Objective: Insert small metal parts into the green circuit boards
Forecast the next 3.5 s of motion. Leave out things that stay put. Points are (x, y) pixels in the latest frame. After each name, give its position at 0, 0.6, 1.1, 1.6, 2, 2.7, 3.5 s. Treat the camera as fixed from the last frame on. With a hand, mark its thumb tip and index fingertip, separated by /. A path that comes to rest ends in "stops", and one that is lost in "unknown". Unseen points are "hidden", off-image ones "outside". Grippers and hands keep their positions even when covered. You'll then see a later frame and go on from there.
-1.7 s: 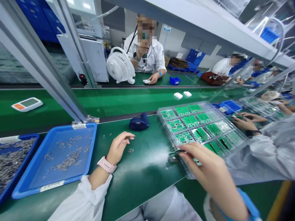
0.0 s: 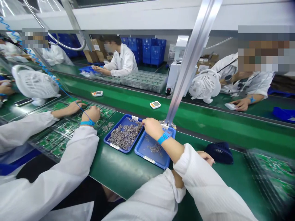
bunch of small metal parts: hidden (133, 121) (141, 120) (192, 123) (229, 180) (226, 180) (226, 180)
left hand: (107, 113)/(106, 113) (100, 113)/(102, 116) (103, 108)/(105, 111) unknown
right hand: (146, 125)/(143, 125) (137, 123)/(135, 125) (141, 114)/(139, 114) (195, 120)/(195, 116) (238, 180)/(234, 176) (239, 181)/(235, 175) (233, 178)/(228, 174)

